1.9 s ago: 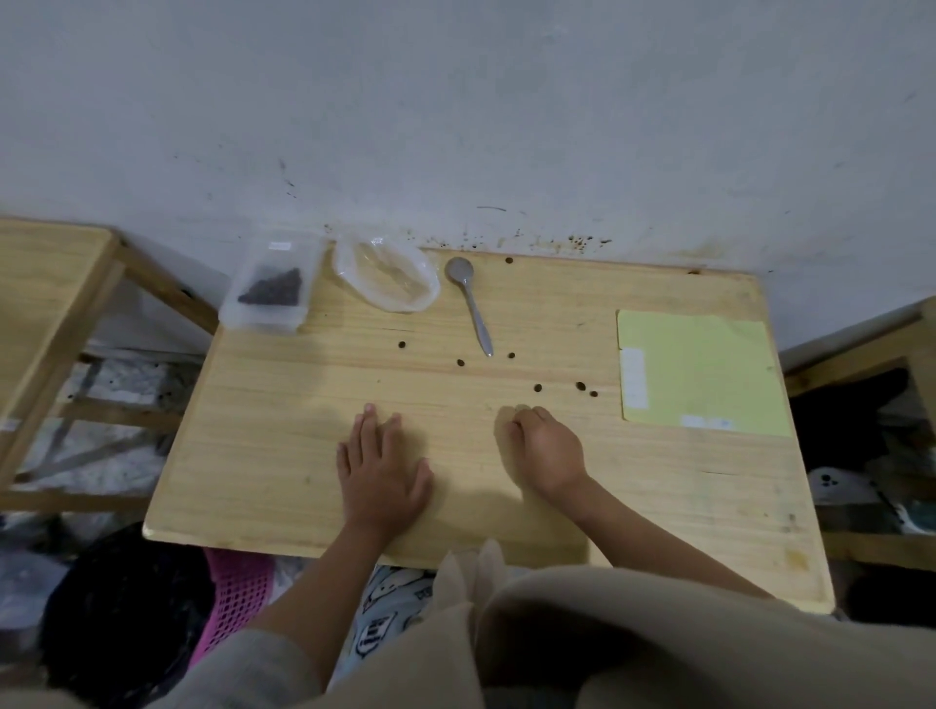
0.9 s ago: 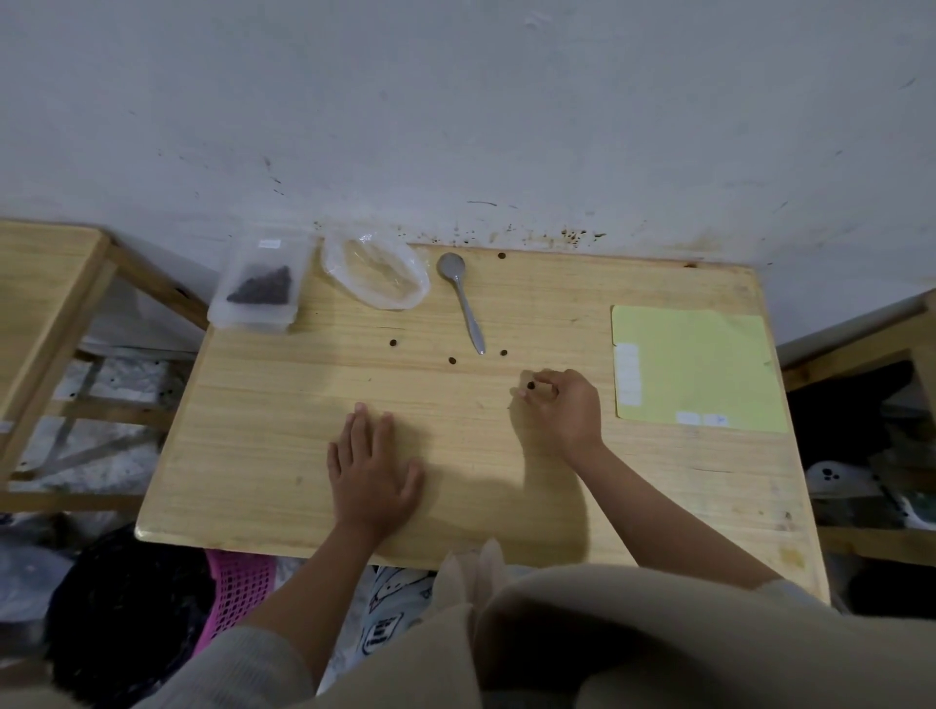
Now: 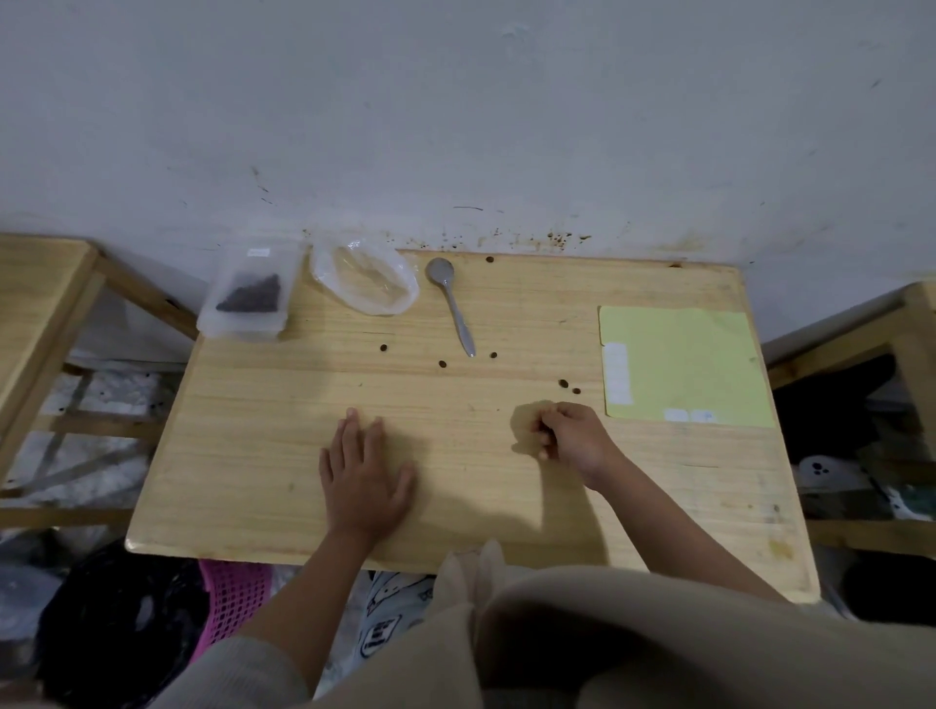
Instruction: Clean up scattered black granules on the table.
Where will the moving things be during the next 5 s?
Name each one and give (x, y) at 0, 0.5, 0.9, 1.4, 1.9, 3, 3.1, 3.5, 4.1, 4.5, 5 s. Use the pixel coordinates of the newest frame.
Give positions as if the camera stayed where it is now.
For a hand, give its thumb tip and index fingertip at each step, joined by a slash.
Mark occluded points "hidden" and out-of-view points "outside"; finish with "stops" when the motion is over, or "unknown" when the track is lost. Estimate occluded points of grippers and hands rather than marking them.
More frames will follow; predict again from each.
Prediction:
left hand: (408, 462)/(380, 428) (410, 461)/(381, 425) (409, 462)/(380, 423) (409, 462)/(379, 423) (410, 462)/(380, 423) (408, 462)/(379, 425) (408, 462)/(379, 426) (399, 465)/(379, 431) (354, 405)/(351, 362) stops
right hand: (546, 418)/(536, 425) (557, 400)/(558, 403) (580, 391)/(576, 401) (588, 383)/(582, 388) (574, 383)/(562, 394) (566, 377)/(560, 387) (562, 377)/(553, 387) (489, 391)/(475, 400) (386, 356)/(392, 376) (381, 339)/(389, 348) (406, 353)/(399, 363)

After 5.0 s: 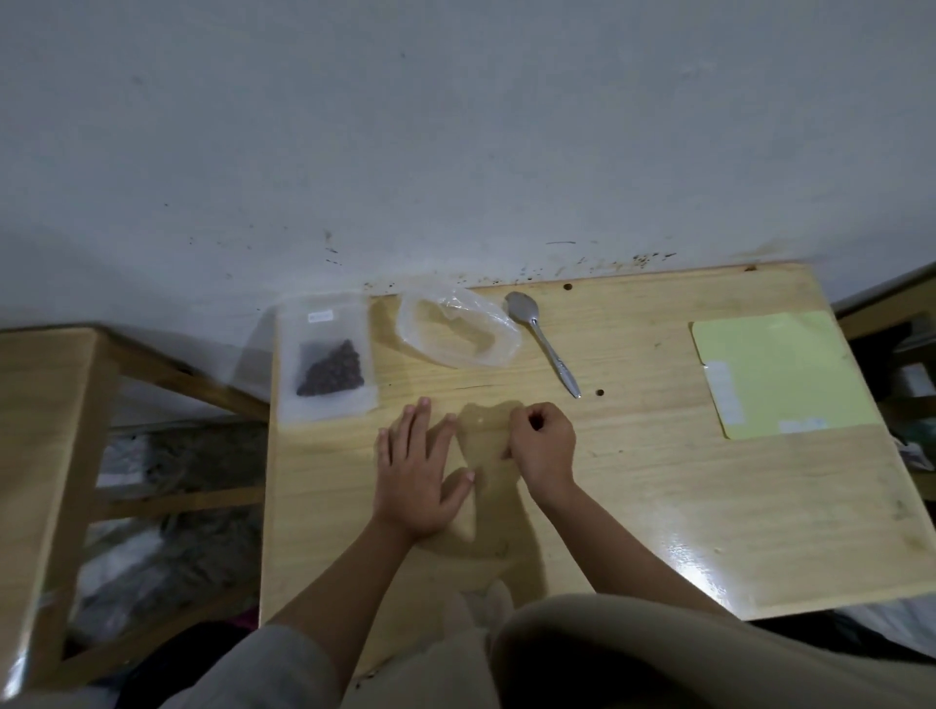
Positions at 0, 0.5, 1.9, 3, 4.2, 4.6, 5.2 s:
left hand: (466, 473)/(448, 417) (467, 472)/(447, 418) (580, 427)/(536, 404) (583, 422)/(533, 394) (584, 422)/(533, 393) (583, 423)/(534, 395) (575, 425)/(533, 396)
right hand: (520, 410)/(516, 423) (542, 415)/(545, 425) (639, 387)/(675, 421) (614, 365)/(618, 374) (566, 282)/(565, 282) (593, 297)/(592, 299) (613, 376)/(601, 400)

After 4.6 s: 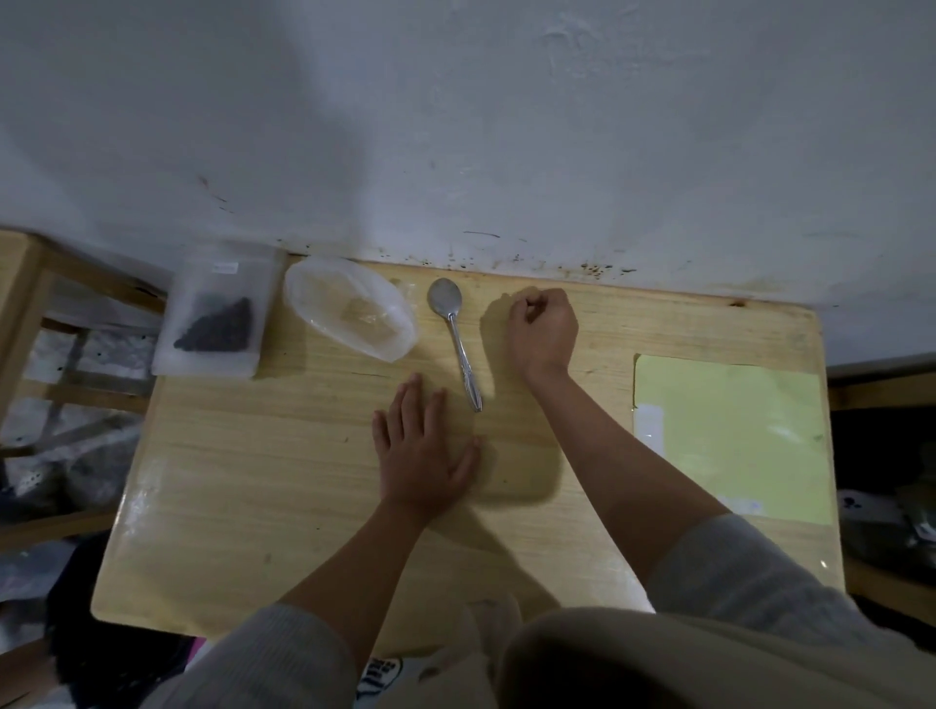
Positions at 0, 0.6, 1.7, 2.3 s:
clear plastic bag: (350, 308) (350, 308) (527, 428) outside
left hand: (476, 440)/(437, 395) (451, 443)/(431, 398) (456, 425)/(472, 396) outside
right hand: (525, 302)/(525, 303) (508, 399)/(491, 422) (579, 572)/(563, 632) outside

